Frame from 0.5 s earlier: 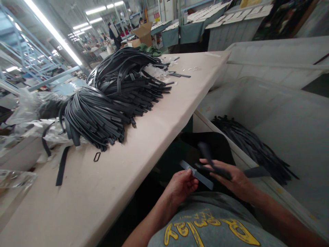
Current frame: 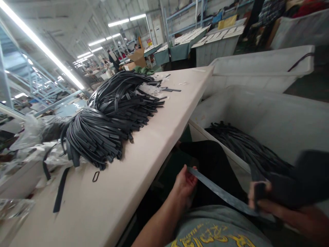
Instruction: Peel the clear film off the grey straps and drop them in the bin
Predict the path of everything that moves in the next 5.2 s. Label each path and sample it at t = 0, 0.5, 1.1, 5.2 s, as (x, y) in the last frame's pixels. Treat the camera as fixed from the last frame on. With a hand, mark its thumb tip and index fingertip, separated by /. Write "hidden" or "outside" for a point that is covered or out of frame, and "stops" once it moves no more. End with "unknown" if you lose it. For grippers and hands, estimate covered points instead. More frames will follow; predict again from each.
bunch of grey straps: (247, 169) (303, 155) (234, 141) hidden
grey strap in clear film: (221, 192) (210, 169) (224, 169) hidden
left hand: (186, 164)/(191, 167) (213, 171)/(217, 170) (226, 157)/(226, 156) (76, 157)/(78, 160)

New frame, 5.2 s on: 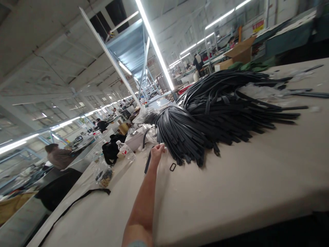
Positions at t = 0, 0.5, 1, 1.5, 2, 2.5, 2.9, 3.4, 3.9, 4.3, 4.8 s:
clear film sleeve: (162, 148) (189, 158) (216, 206) (296, 230) outside outside outside outside outside outside outside
clear film sleeve: hidden (178, 157) (182, 181) (198, 196) stops
left hand: (165, 144)/(165, 148) (205, 167)/(199, 165) (234, 196)/(218, 173) outside/(286, 231) outside outside outside outside outside outside unknown

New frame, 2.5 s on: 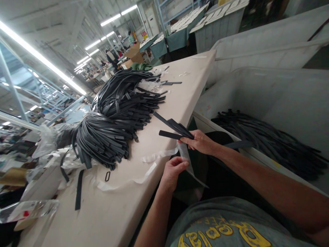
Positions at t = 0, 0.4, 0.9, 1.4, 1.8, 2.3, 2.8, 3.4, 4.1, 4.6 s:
bunch of grey straps: (182, 132) (183, 132) (186, 128) (187, 131) (238, 179) (220, 186) (216, 187) (206, 175) (213, 173) (199, 166)
clear film sleeve: (185, 156) (192, 166) (193, 164) (192, 164) (184, 169) (184, 169) (183, 170) (183, 170) (196, 170) (189, 166)
left hand: (189, 163)/(187, 162) (199, 176)/(196, 176) (204, 182)/(199, 180) (205, 188)/(206, 193) (187, 165)/(190, 171) unknown
right hand: (180, 139)/(180, 143) (180, 140)/(180, 144) (183, 136)/(182, 140) (185, 139)/(185, 143) (227, 185)/(242, 201) (214, 187)/(225, 199) (218, 192)/(222, 195) (206, 183)/(211, 188) (211, 178)/(206, 170) (203, 173)/(200, 165)

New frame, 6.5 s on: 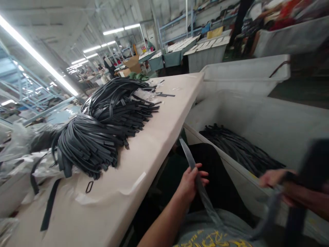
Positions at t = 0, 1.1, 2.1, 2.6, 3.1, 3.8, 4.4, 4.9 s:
bunch of grey straps: (306, 182) (249, 146) (232, 134) (225, 148) (211, 177) (168, 189) (175, 174) (145, 185)
clear film sleeve: (199, 182) (226, 185) hidden hidden hidden hidden hidden hidden
clear film sleeve: (116, 196) (116, 196) (116, 196) (116, 196) (116, 196) (116, 196) (121, 193) (124, 206)
left hand: (196, 166)/(199, 165) (226, 193)/(231, 201) unknown
right hand: (257, 168)/(248, 169) (233, 147)/(227, 150) (225, 135)/(225, 137) unknown

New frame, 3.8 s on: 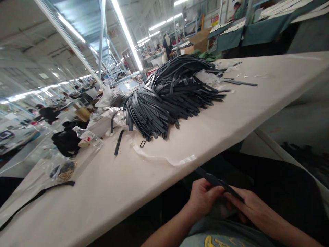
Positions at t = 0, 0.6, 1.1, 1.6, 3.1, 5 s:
bunch of grey straps: (224, 187) (239, 177) (201, 168) (207, 154) (282, 234) hidden
clear film sleeve: (164, 159) (169, 163) (171, 173) (174, 168) (216, 182) hidden
left hand: (225, 187)/(227, 192) (201, 182)/(206, 182) (211, 212)/(217, 213) outside (222, 177)/(225, 182) unknown
right hand: (222, 193)/(227, 206) (227, 174)/(220, 184) (198, 177)/(194, 186) (199, 162)/(196, 164) (273, 232)/outside unknown

